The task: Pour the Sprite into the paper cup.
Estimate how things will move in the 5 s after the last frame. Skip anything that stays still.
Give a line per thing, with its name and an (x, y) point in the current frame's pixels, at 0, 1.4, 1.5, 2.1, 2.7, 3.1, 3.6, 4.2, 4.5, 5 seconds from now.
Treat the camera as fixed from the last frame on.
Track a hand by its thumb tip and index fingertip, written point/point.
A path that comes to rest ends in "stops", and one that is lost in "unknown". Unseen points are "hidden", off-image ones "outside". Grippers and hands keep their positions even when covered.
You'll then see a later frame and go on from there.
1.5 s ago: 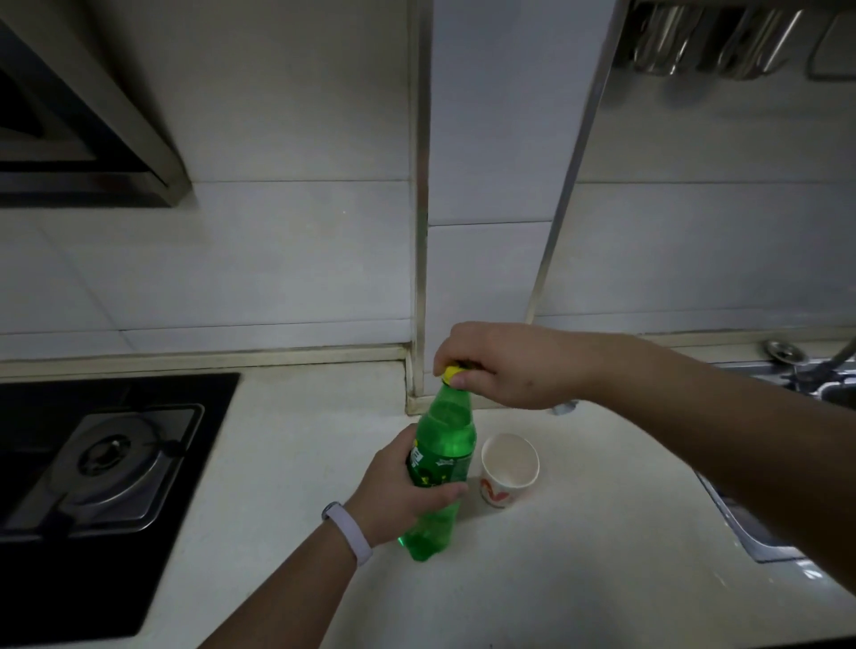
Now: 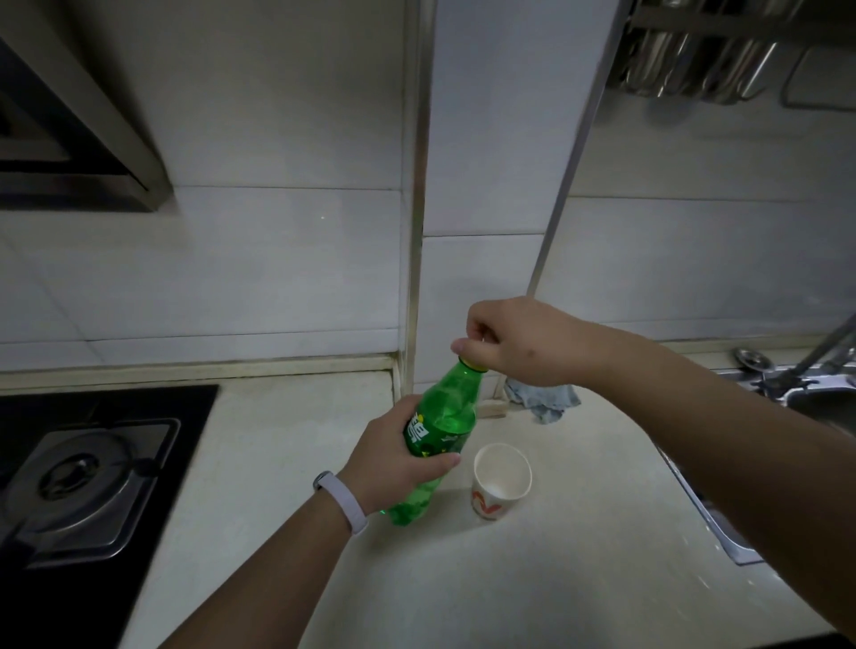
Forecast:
green Sprite bottle: (436, 436) (441, 457) (440, 456) (447, 473) (429, 497) (432, 512) stops
yellow bottle cap: (473, 359) (479, 371) (478, 369) (492, 391) (530, 423) (549, 438) (545, 455) (551, 467) stops
left hand: (458, 458)/(444, 409) (465, 488)/(450, 426) (465, 488)/(450, 427) (470, 504)/(456, 444) (448, 528)/(435, 479) (449, 542)/(437, 495) (451, 553)/(439, 513) stops
right hand: (450, 344)/(476, 349) (455, 376)/(468, 364) (453, 369)/(472, 366) (466, 381)/(483, 382) (538, 413)/(547, 413) (547, 435)/(549, 432) (544, 452)/(544, 446) (549, 460)/(551, 454) stops

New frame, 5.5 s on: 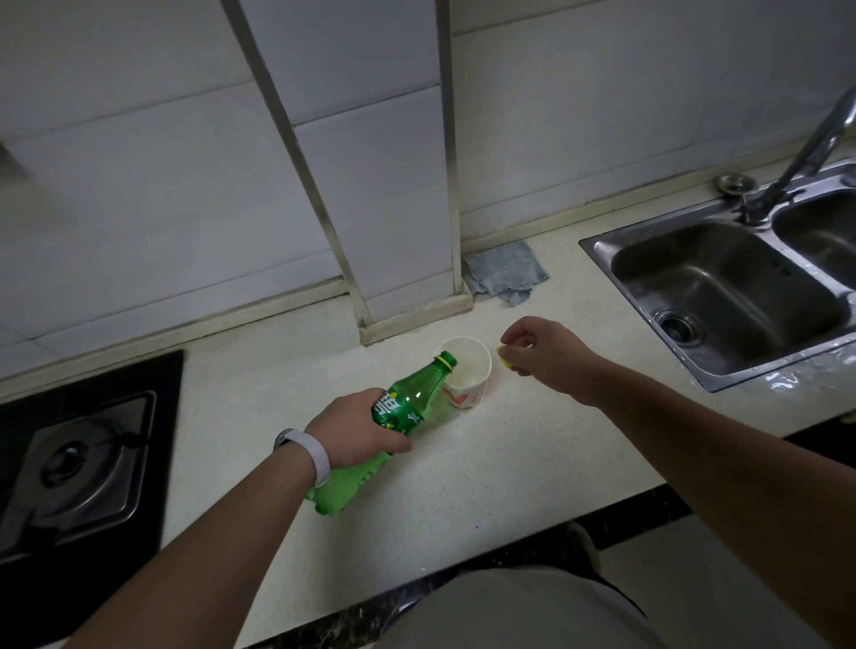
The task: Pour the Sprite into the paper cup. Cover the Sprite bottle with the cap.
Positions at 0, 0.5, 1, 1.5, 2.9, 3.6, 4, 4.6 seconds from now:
green Sprite bottle: (389, 422) (388, 421) (378, 412) (375, 407) (369, 408) (376, 394) (391, 390) (457, 368)
yellow bottle cap: (504, 357) (503, 360) (503, 367) (506, 370) (501, 370) (501, 351) (480, 300) (493, 286)
left hand: (413, 442)/(403, 411) (413, 443)/(400, 412) (403, 435)/(391, 408) (400, 430)/(387, 405) (395, 431)/(384, 404) (403, 418)/(392, 381) (419, 414)/(405, 358) (488, 395)/(462, 335)
right hand: (501, 348)/(504, 343) (499, 351)/(500, 346) (499, 358)/(500, 351) (503, 361)/(505, 356) (496, 361)/(499, 355) (499, 359)/(496, 345) (479, 314)/(471, 289) (494, 289)/(467, 281)

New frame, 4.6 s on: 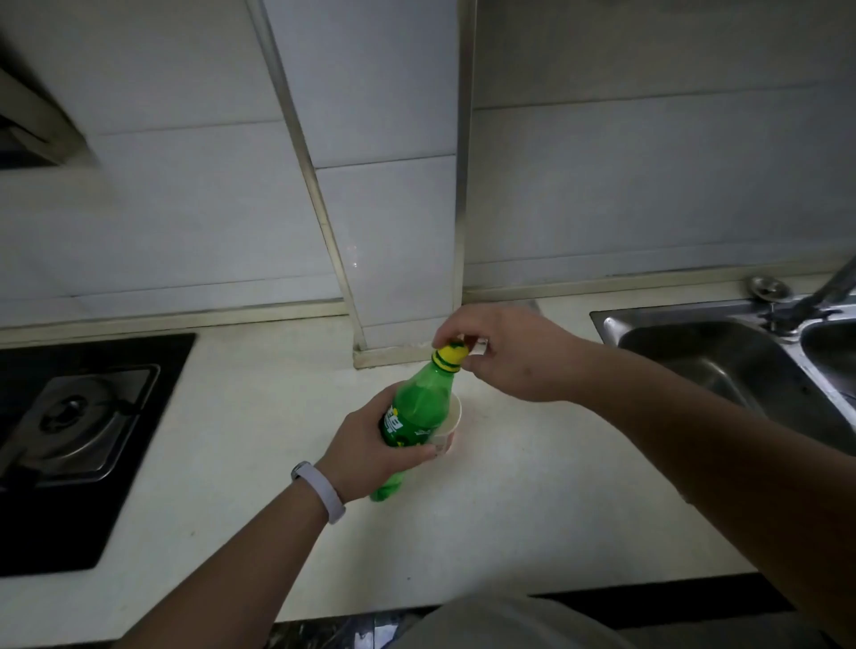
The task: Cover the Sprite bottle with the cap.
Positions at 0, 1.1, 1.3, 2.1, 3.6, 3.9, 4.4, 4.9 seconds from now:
green Sprite bottle: (412, 419) (435, 420) (435, 417) (434, 431) (425, 430) (423, 431) stops
yellow bottle cap: (453, 352) (482, 345) (483, 339) (478, 348) (471, 349) (470, 349) (463, 350) (464, 360)
left hand: (435, 452)/(424, 388) (459, 447)/(448, 391) (457, 448)/(448, 389) (458, 459)/(446, 395) (448, 457)/(441, 397) (448, 460)/(440, 399) (443, 459)/(436, 399) (441, 457)/(432, 397)
right hand: (454, 355)/(430, 342) (466, 349)/(481, 348) (477, 354)/(466, 340) (462, 355)/(458, 349) (472, 375)/(447, 345) (471, 379)/(451, 339) (473, 371)/(439, 339) (446, 350)/(461, 354)

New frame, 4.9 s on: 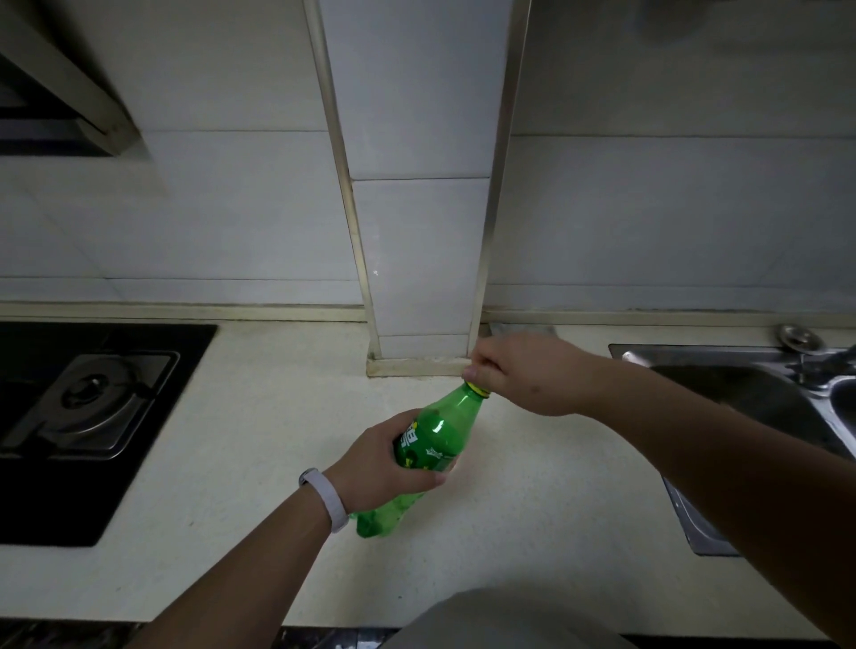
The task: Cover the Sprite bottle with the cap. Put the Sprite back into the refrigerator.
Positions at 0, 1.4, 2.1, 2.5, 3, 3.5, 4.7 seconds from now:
green Sprite bottle: (424, 450) (427, 436) (415, 421) (396, 411) (340, 367) (293, 358) outside
yellow bottle cap: (479, 381) (477, 362) (474, 364) (443, 349) (340, 280) (276, 250) hidden
left hand: (446, 477)/(443, 415) (450, 456)/(447, 411) (445, 440)/(428, 396) (427, 425)/(408, 388) (364, 375)/(354, 343) (325, 362)/(307, 333) outside
right hand: (462, 370)/(476, 375) (472, 363)/(472, 366) (471, 367)/(465, 363) (443, 364)/(440, 338) (418, 385)/(416, 338) (400, 414)/(383, 367) outside

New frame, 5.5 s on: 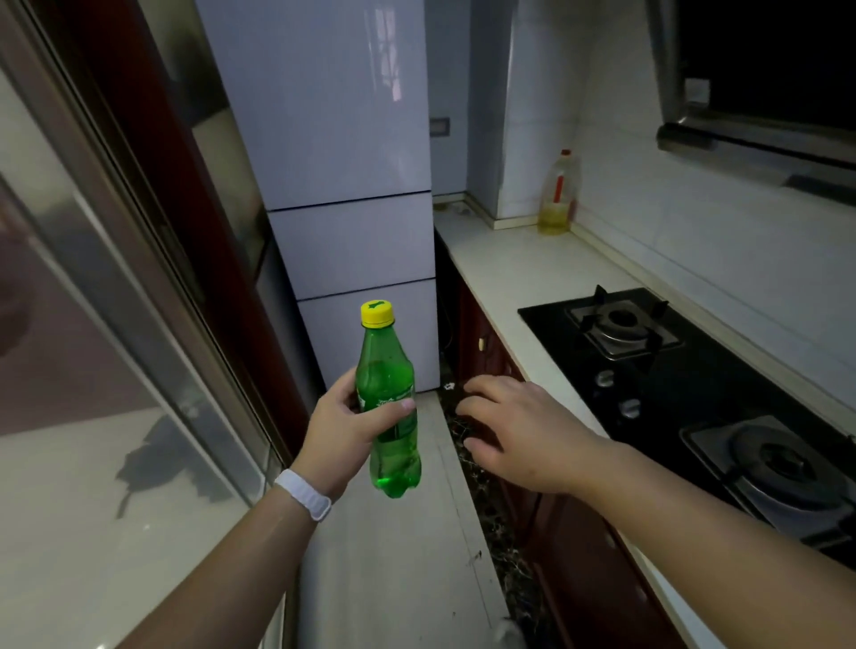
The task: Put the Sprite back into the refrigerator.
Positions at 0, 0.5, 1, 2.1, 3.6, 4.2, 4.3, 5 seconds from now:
green Sprite bottle: (388, 401) (384, 286) (317, 261) (272, 206) (253, 162) (248, 170) (247, 168) (230, 195)
yellow bottle cap: (377, 313) (366, 226) (293, 208) (255, 170) (229, 128) (220, 132) (219, 128) (209, 148)
upper refrigerator door: (328, 94) (328, 94) (328, 94) (328, 94) (301, 92) (298, 103) (302, 102) (345, 102)
left hand: (412, 405)/(398, 377) (404, 286)/(385, 274) (332, 254)/(317, 249) (282, 202)/(272, 194) (263, 160)/(251, 153) (258, 166)/(245, 161) (256, 164)/(245, 158) (242, 191)/(234, 182)
right hand: (462, 437)/(451, 397) (450, 301)/(438, 284) (379, 268)/(369, 257) (303, 204)/(294, 196) (257, 171)/(251, 166) (252, 173)/(247, 171) (254, 177)/(249, 174) (280, 192)/(287, 198)

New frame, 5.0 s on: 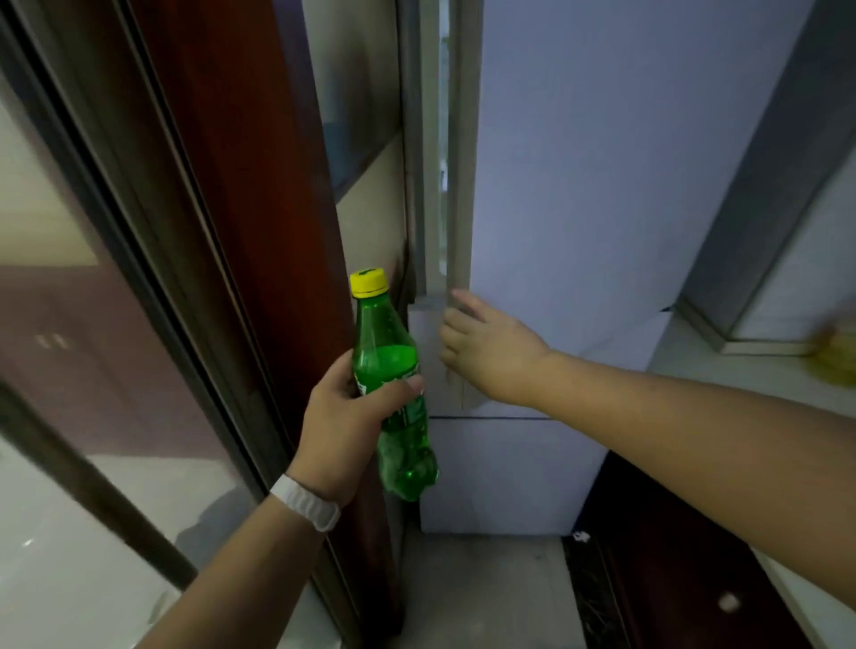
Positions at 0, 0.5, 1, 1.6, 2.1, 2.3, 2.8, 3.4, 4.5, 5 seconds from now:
green Sprite bottle: (392, 388) (514, 467) (836, 535) outside (800, 419) (673, 336) (539, 223) (524, 137) (495, 111) (503, 104)
yellow bottle cap: (369, 281) (540, 357) outside outside outside (770, 202) (563, 114) (548, 54) (502, 56) (517, 48)
upper refrigerator door: (595, 167) (663, 176) (818, 159) (846, 164) outside (772, 139) stops
left hand: (419, 384)/(404, 355) (549, 464)/(530, 427) outside/(827, 472) outside (850, 424)/(797, 375) (717, 335)/(678, 304) (564, 217)/(554, 202) (544, 130)/(532, 118) (512, 109)/(491, 101) (533, 125)/(516, 110)
right hand: (472, 345)/(478, 351) (660, 470)/(646, 450) outside outside outside (848, 332)/(835, 288) (629, 247)/(629, 225) (561, 178)/(560, 156) (560, 179)/(558, 160) (554, 176)/(551, 156)

